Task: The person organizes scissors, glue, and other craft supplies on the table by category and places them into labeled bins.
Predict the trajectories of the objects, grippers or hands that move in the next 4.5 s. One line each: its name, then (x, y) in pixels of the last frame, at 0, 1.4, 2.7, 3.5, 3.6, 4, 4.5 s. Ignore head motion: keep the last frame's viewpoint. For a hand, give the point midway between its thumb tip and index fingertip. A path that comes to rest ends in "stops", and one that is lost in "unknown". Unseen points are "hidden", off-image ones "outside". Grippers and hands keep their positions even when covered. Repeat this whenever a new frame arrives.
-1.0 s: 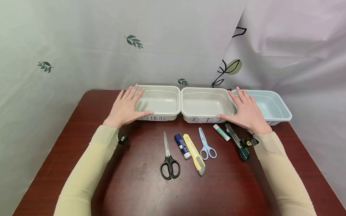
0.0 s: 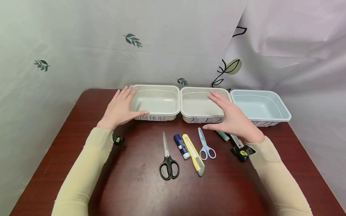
dark blue glue stick with blue cap: (182, 146) (181, 147) (180, 142) (179, 103) (180, 99) (182, 96) (181, 94)
left hand: (137, 100) (131, 104) stops
right hand: (205, 111) (178, 147) (176, 141) (176, 103) (176, 99) (178, 95) (177, 93)

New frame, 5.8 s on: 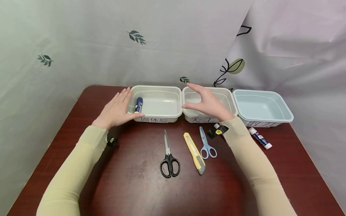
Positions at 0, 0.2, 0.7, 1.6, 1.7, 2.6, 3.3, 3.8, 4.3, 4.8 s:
right hand: (182, 94) (187, 95) (198, 98) (214, 111) (215, 112) (222, 126) (221, 130) (220, 130) stops

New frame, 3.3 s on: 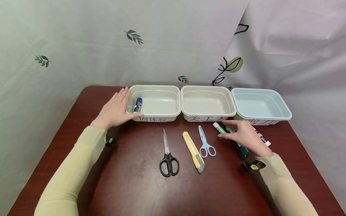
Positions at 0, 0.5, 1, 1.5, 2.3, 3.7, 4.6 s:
small green and white glue stick: (221, 130) (221, 130) (220, 129) (218, 131) (216, 134) (215, 128) (213, 114)
right hand: (220, 129) (218, 129) (217, 130) (217, 130) (214, 133) (214, 126) (211, 111)

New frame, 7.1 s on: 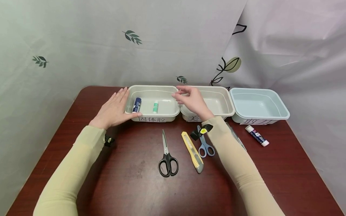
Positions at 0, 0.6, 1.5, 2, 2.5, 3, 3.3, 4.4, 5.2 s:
right hand: (172, 90) (175, 91) (194, 98) (203, 100) (212, 102) (223, 103) (228, 105) (248, 109) (259, 117)

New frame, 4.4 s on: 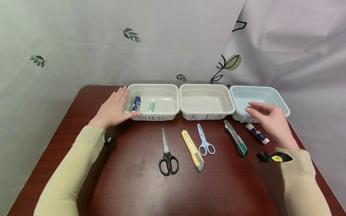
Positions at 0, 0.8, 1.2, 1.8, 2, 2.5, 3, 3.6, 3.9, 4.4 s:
navy glue stick with white ends: (257, 133) (257, 133) (257, 133) (257, 133) (257, 134) (256, 133) (250, 131) (237, 118) (227, 107) (211, 93)
right hand: (249, 107) (260, 115) (261, 123) (257, 131) (256, 132) (255, 133) (250, 131) (235, 118) (224, 107) (208, 91)

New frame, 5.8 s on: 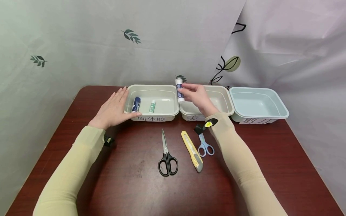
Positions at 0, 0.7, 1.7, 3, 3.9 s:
navy glue stick with white ends: (180, 91) (151, 106) stops
right hand: (177, 87) (176, 89) (183, 92) (192, 114) (190, 139)

